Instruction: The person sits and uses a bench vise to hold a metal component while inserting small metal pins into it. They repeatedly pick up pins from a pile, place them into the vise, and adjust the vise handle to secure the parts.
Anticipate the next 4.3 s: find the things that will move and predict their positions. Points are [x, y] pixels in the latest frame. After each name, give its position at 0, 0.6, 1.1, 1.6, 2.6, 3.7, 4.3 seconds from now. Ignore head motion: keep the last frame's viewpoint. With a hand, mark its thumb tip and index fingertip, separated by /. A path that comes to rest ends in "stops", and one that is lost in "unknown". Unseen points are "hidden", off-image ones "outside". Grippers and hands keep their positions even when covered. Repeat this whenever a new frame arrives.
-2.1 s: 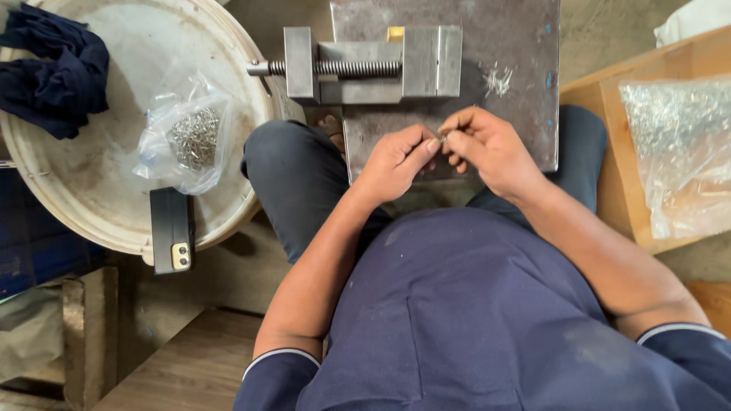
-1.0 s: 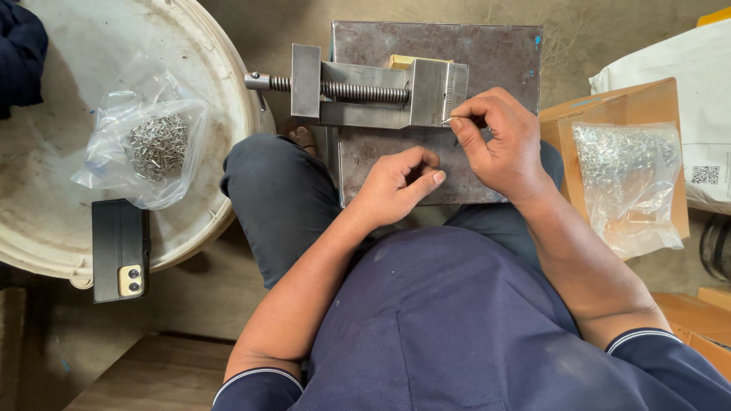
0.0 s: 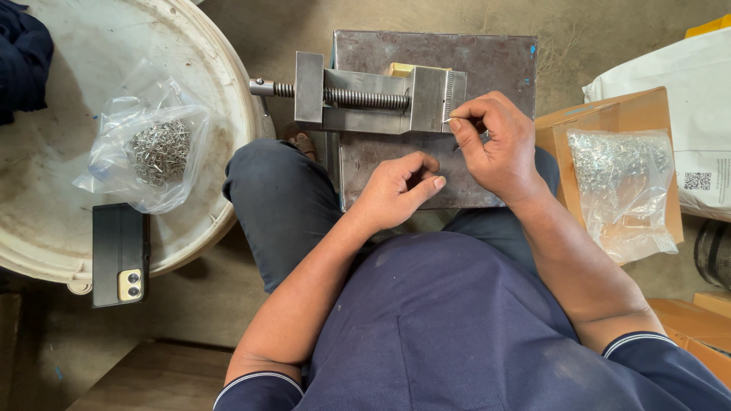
small metal pin: hidden hidden hidden [439, 172] [450, 121] hidden hidden
right hand: [452, 118]/[458, 116] [493, 113]/[495, 107] [463, 140]/[477, 139] [448, 166]/[456, 164] [461, 123]/[464, 118] [501, 139]/[505, 129] [481, 148]/[485, 139]

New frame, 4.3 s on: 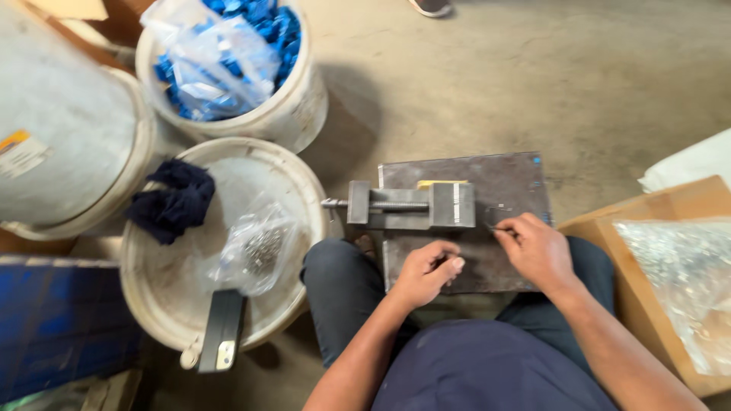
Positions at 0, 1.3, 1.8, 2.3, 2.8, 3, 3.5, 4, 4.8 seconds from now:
small metal pin: hidden [455, 245] [455, 216] [452, 217] hidden hidden hidden hidden hidden
small metal pin: hidden hidden hidden hidden hidden hidden hidden [486, 242] [457, 246]
left hand: [457, 262]/[458, 255] [444, 244]/[451, 257] [449, 250]/[450, 253] [453, 252]/[452, 254] [449, 254]/[447, 253] [449, 253]/[448, 251] [453, 253]/[452, 252] [459, 260]/[456, 244] [459, 261]/[458, 251]
right hand: [497, 233]/[500, 226] [460, 250]/[461, 241] [462, 215]/[463, 213] [456, 217]/[458, 214] [520, 211]/[524, 206] [519, 233]/[520, 227] [503, 234]/[507, 231] [492, 238]/[492, 241] [467, 244]/[468, 239]

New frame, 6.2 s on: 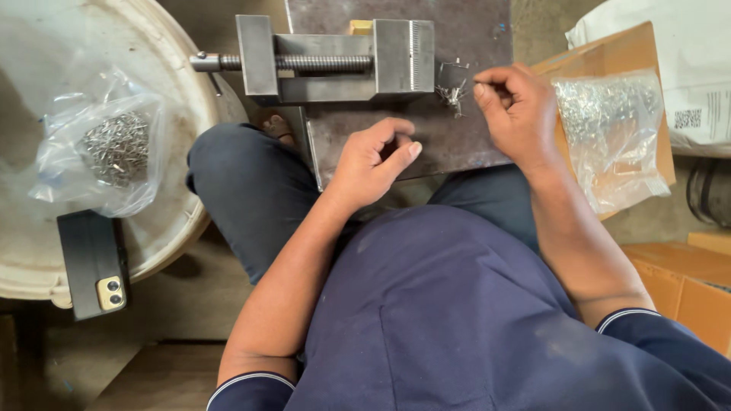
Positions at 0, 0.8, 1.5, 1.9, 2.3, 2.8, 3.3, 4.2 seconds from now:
small metal pin: hidden hidden [460, 108] [421, 140] [429, 113] [416, 91] hidden hidden
left hand: [415, 147]/[412, 134] [415, 149]/[411, 136] [418, 147]/[415, 134] [422, 150]/[422, 141] [417, 143]/[415, 129] [422, 151]/[416, 109] [420, 150]/[412, 100] [423, 150]/[419, 129]
right hand: [477, 87]/[480, 80] [466, 111]/[473, 99] [463, 111]/[467, 106] [428, 134]/[433, 128] [442, 109]/[447, 103] [424, 92]/[424, 87] [439, 95]/[439, 82] [457, 121]/[468, 114]

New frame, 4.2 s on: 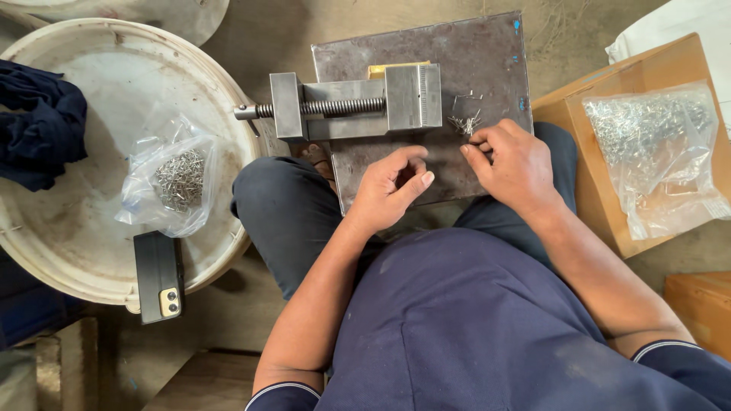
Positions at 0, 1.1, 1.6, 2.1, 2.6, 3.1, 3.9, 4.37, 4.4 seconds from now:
small metal pin: hidden [429, 166] [428, 168] [422, 162] [424, 128] [425, 126] [417, 129] stops
left hand: [431, 178]/[428, 158] [433, 175]/[425, 173] [426, 176]/[427, 182] [423, 172]/[426, 159] [428, 178]/[420, 135] stops
right hand: [465, 150]/[475, 142] [437, 159]/[435, 164] [440, 168]/[433, 154] [432, 161]/[434, 154] [430, 128]/[434, 126] [432, 126]/[433, 123] [426, 129]/[423, 124] stops

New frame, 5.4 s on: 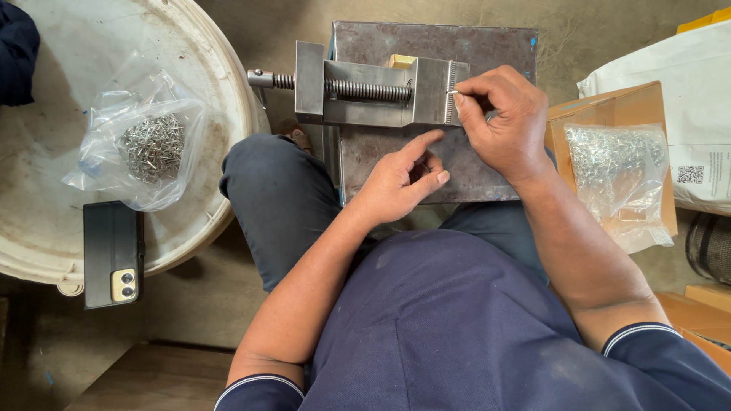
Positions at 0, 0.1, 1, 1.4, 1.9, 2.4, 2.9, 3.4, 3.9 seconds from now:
steel bench vise with screw handle: [380, 90] [380, 90] [380, 90] [380, 90] [326, 85] [339, 79] [362, 77] [381, 81] [365, 81]
small metal pin: hidden hidden hidden [411, 146] hidden hidden hidden hidden [471, 156]
left hand: [445, 178]/[443, 134] [445, 178]/[443, 135] [441, 173]/[437, 130] [376, 153]/[377, 137] [200, 54]/[217, 63] [211, 39]/[234, 70] [234, 46]/[245, 66] [258, 51]/[258, 67] [262, 45]/[264, 64]
right hand: [461, 93]/[463, 89] [461, 93]/[463, 89] [461, 95]/[464, 90] [512, 109]/[515, 103] [499, 138]/[503, 137] [425, 185]/[423, 157] [418, 183]/[416, 158] [408, 159]/[408, 152] [479, 151]/[480, 150]

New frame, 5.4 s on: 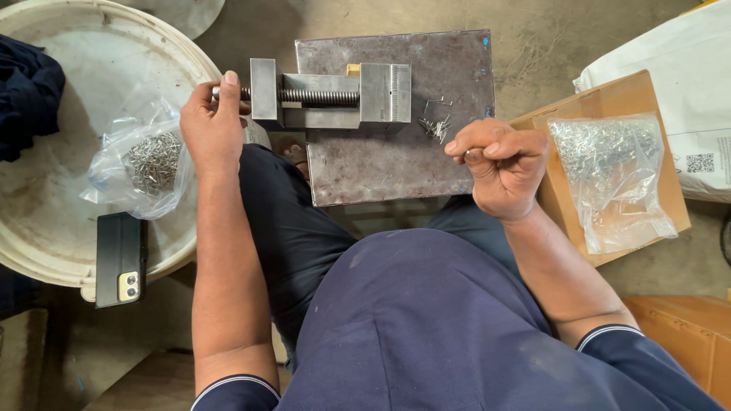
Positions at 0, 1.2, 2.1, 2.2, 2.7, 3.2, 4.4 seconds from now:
steel bench vise with screw handle: [330, 96] [340, 100] [334, 97] [334, 98] [351, 96] [351, 96] [348, 121]
small metal pin: [468, 152] [437, 163] [458, 155] [455, 156] [423, 179] [420, 181] hidden
left hand: [232, 73]/[237, 85] [240, 79]/[240, 77] [227, 110]/[225, 95] [232, 110]/[227, 92] [425, 188]/[423, 172] [422, 187]/[423, 181] [271, 67]/[248, 81]
right hand: [466, 151]/[497, 147] [442, 163]/[442, 157] [461, 156]/[473, 131] [463, 154]/[472, 128] [425, 183]/[414, 149] [420, 182]/[409, 164] [349, 151]/[355, 77]

